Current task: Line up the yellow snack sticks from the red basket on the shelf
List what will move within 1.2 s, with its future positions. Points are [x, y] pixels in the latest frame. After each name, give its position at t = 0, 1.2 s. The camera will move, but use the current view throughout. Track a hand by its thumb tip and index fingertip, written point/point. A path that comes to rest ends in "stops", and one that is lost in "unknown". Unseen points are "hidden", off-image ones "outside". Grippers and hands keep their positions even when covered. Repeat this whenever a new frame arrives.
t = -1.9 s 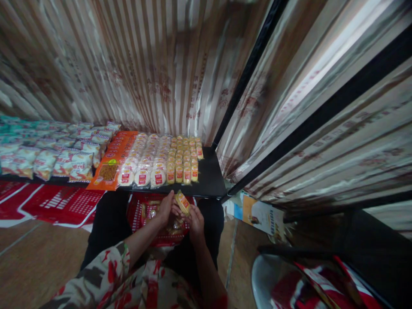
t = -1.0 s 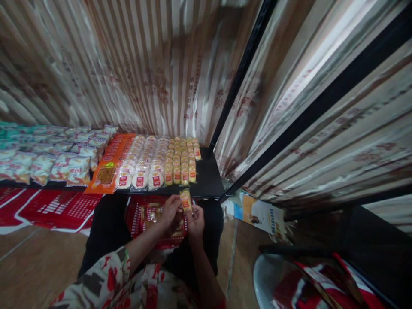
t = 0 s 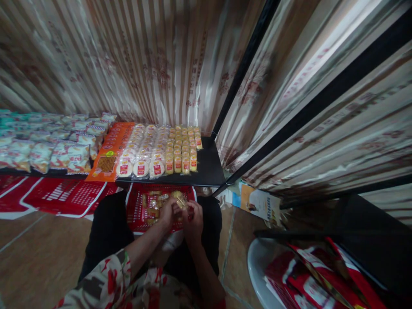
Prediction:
yellow snack stick with red label: [180, 201] [197, 178]
left hand: [178, 201]/[179, 201] [198, 176]/[195, 175]
right hand: [187, 209]/[186, 206] [197, 183]/[200, 179]

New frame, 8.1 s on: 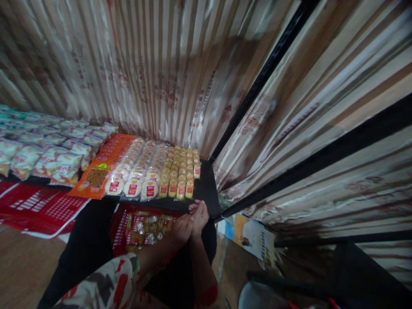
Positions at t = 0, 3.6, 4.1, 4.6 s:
yellow snack stick with red label: hidden [157, 233] [161, 228] [164, 226]
left hand: [194, 221]/[197, 224] [153, 234]/[157, 230] [153, 228]/[156, 214] [158, 231]/[163, 216]

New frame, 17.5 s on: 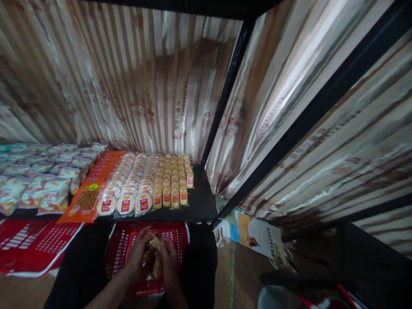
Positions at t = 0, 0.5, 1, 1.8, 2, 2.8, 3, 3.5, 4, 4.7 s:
yellow snack stick with red label: [155, 243] [153, 237] [152, 239] [164, 235] [166, 233] [179, 224] [182, 219] [191, 211] [194, 206] [195, 204]
left hand: [152, 235]/[149, 227] [151, 232]/[148, 232] [149, 234]/[147, 232] [163, 245]/[159, 241] [165, 243]/[161, 239] [176, 230]/[173, 230] [180, 226]/[177, 226] [186, 214]/[187, 217] [188, 213]/[191, 213] [189, 211]/[193, 209]
right hand: [160, 241]/[159, 240] [158, 241]/[159, 235] [160, 239]/[162, 233] [170, 238]/[168, 232] [169, 240]/[169, 233] [182, 232]/[182, 227] [183, 229]/[185, 222] [193, 219]/[194, 213] [196, 214]/[197, 208] [197, 211]/[199, 205]

